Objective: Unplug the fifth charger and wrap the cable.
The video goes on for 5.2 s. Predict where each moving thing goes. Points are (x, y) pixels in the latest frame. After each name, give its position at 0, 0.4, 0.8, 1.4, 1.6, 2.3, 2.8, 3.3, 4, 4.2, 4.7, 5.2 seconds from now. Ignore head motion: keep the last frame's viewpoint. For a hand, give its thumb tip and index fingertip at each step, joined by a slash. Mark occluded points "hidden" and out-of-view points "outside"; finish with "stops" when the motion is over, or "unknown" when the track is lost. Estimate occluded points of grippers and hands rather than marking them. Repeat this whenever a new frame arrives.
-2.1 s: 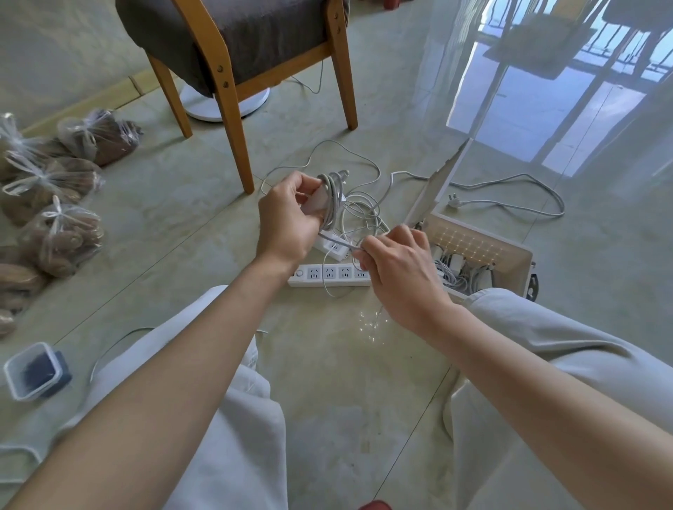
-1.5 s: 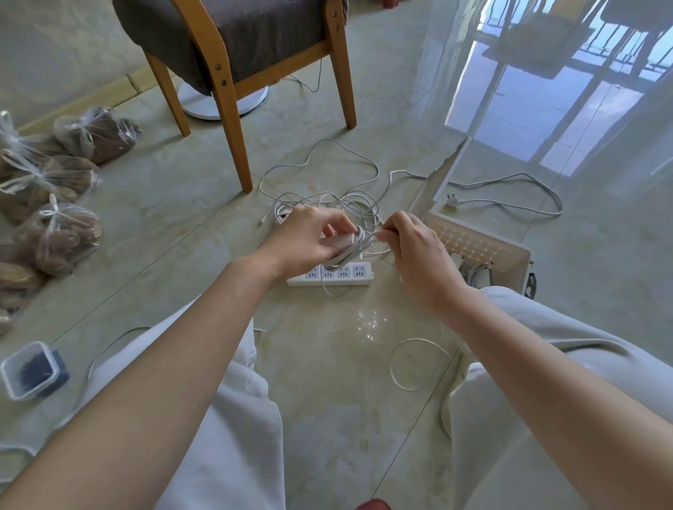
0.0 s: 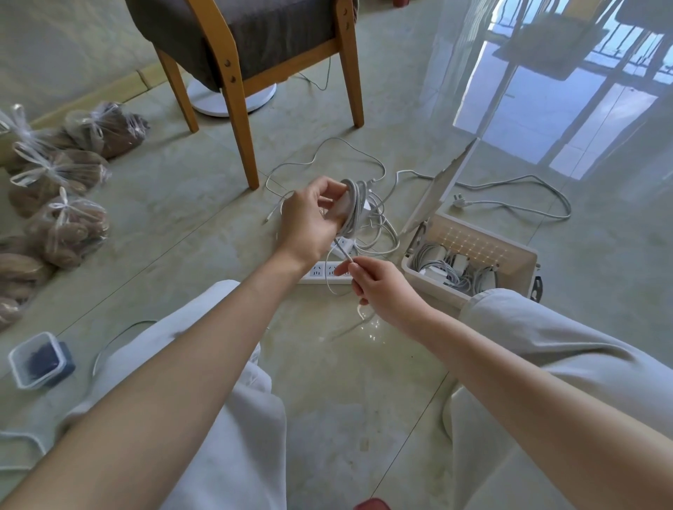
small white charger with coiled cable: (352, 207) (343, 241) (358, 247) (369, 216) (372, 212) (342, 246) (369, 254) (380, 203) (350, 253) (352, 266) (368, 224) (344, 228)
left hand: (354, 192)/(349, 196) (329, 229)/(344, 227) (353, 253)/(366, 234) (370, 225)/(368, 199) (370, 224)/(367, 195) (333, 238)/(345, 234) (358, 262)/(373, 238) (375, 214)/(370, 187) (350, 244)/(357, 235) (349, 258)/(362, 253) (369, 214)/(365, 221) (346, 192)/(340, 210)
right hand: (351, 263)/(335, 273) (367, 249)/(360, 261) (391, 222)/(390, 238) (376, 227)/(363, 250) (368, 244)/(354, 260) (363, 255)/(372, 275) (389, 222)/(383, 243) (367, 244)/(348, 253) (375, 249)/(351, 224) (372, 242)/(352, 233) (392, 222)/(381, 242) (387, 250)/(372, 254)

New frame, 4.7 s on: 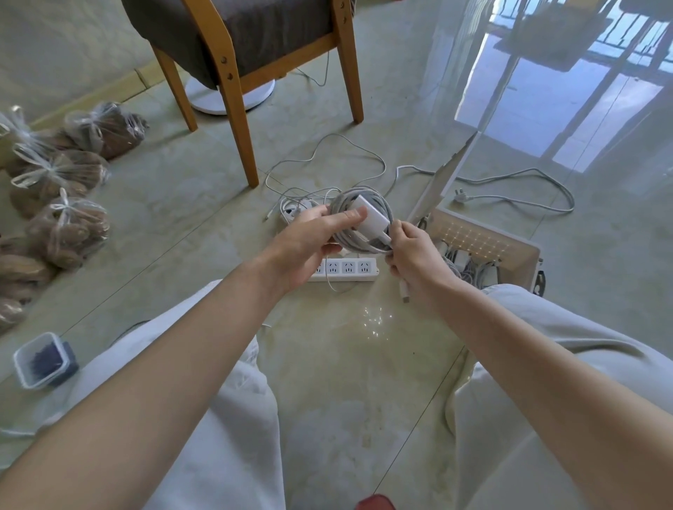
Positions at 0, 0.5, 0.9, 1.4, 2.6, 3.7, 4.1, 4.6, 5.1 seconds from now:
small white charger with coiled cable: (366, 220) (342, 224) (349, 242) (356, 249) (345, 260) (356, 290) (345, 275) (348, 254) (344, 252)
left hand: (366, 210)/(363, 217) (343, 187)/(337, 206) (360, 205)/(351, 219) (365, 211)/(364, 231) (354, 222)/(353, 243) (371, 264)/(366, 274) (362, 258)/(331, 245) (358, 223)/(356, 227) (351, 215)/(352, 226)
right hand: (391, 218)/(379, 238) (385, 246)/(371, 250) (395, 262)/(396, 277) (380, 230)/(377, 233) (365, 277)/(354, 258) (399, 234)/(396, 239) (394, 229)/(390, 235) (392, 251)/(378, 248) (367, 260)/(359, 260)

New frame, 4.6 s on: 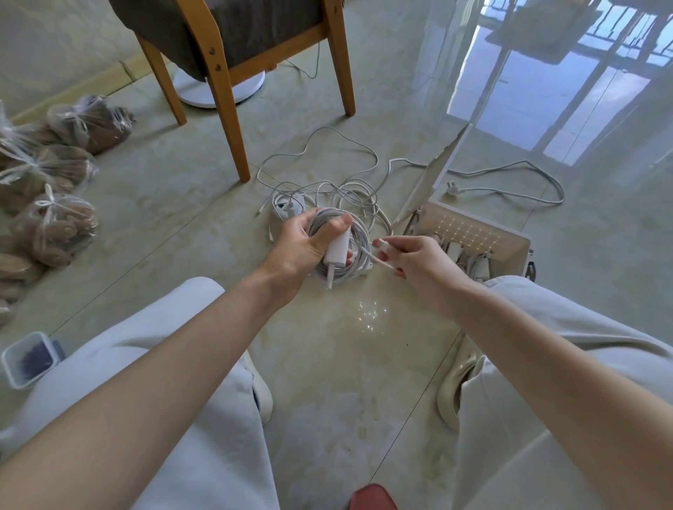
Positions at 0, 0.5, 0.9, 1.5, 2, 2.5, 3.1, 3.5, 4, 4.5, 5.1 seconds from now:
left hand: (350, 215)/(348, 220) (342, 207)/(343, 218) (346, 213)/(346, 224) (351, 217)/(352, 229) (342, 208)/(342, 219) (337, 202)/(341, 216) (347, 218)/(348, 230) (340, 212)/(344, 222) (354, 224)/(349, 233) (346, 219)/(342, 231) (349, 222)/(333, 230)
right hand: (384, 243)/(370, 240) (359, 253)/(351, 253) (362, 247)/(356, 247) (377, 249)/(364, 249) (364, 254)/(355, 243) (356, 254)/(348, 242) (367, 263)/(365, 255) (375, 249)/(376, 235) (373, 267)/(373, 264) (362, 272)/(359, 263) (355, 259)/(360, 248)

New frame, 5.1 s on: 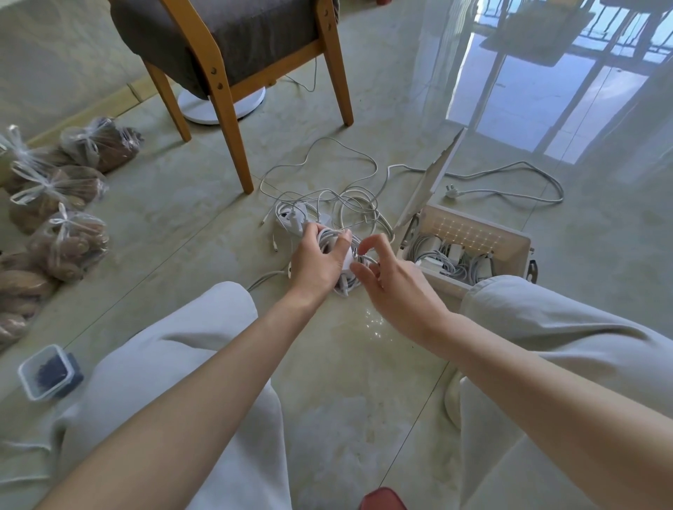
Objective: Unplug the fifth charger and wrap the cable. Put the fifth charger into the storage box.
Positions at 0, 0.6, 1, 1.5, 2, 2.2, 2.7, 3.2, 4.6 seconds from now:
small white charger with coiled cable: (344, 259) (343, 249) (348, 245) (345, 249) (360, 249) (359, 249) (341, 241) (375, 225) (459, 243)
left hand: (347, 225)/(333, 234) (339, 212)/(334, 223) (342, 208)/(340, 220) (345, 218)/(329, 218) (369, 228)/(353, 223) (363, 228)/(349, 225) (330, 208)/(322, 216) (376, 201)/(360, 198) (409, 255)/(413, 248)
right hand: (353, 259)/(358, 249) (363, 254)/(350, 258) (364, 249)/(357, 250) (351, 265)/(348, 263) (383, 267)/(370, 284) (383, 266)/(373, 280) (378, 267)/(374, 281) (369, 253)/(401, 239) (463, 243)/(461, 244)

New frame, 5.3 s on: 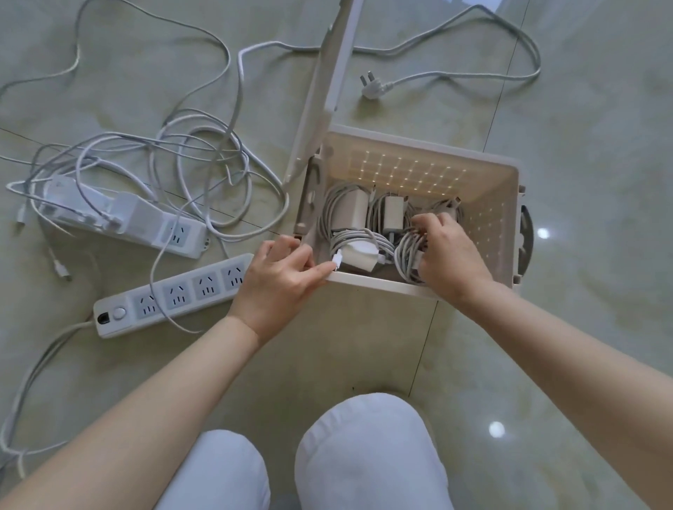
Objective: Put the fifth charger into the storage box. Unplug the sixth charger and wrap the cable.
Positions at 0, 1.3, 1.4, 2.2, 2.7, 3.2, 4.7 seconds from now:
large white square charger with cable: (140, 220) (140, 220) (135, 217) (130, 208) (155, 183) (148, 188) hidden
left hand: (324, 265)/(330, 260) (107, 256)/(81, 219) (110, 247)/(83, 213) (102, 220)/(94, 204) (100, 225)/(90, 206) (66, 154)/(105, 178) unknown
right hand: (433, 249)/(415, 214) (136, 242)/(143, 187) (118, 249)/(131, 196) (96, 230)/(120, 197) (135, 217)/(146, 171) (113, 129)/(156, 125) unknown

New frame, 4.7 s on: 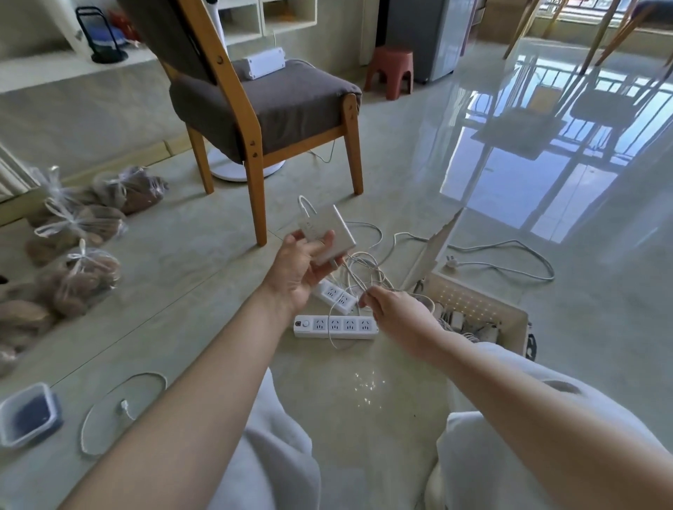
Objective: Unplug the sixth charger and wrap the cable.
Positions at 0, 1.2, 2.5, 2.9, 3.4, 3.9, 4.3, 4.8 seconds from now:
large white square charger with cable: (328, 233) (332, 260) (344, 256) (361, 287) (327, 267) (332, 261) (338, 256) (334, 305)
left hand: (337, 234)/(327, 225) (334, 246)/(336, 249) (328, 237)/(354, 256) (374, 265)/(376, 289) (334, 261)/(306, 259) (320, 241)/(343, 263) (330, 239)/(358, 256) (357, 283)/(357, 311)
right hand: (371, 293)/(361, 300) (360, 302)/(354, 303) (378, 297)/(359, 301) (374, 290)/(380, 297) (366, 273)/(372, 286) (352, 308)/(342, 309) (372, 300)/(367, 307) (381, 292)/(391, 300)

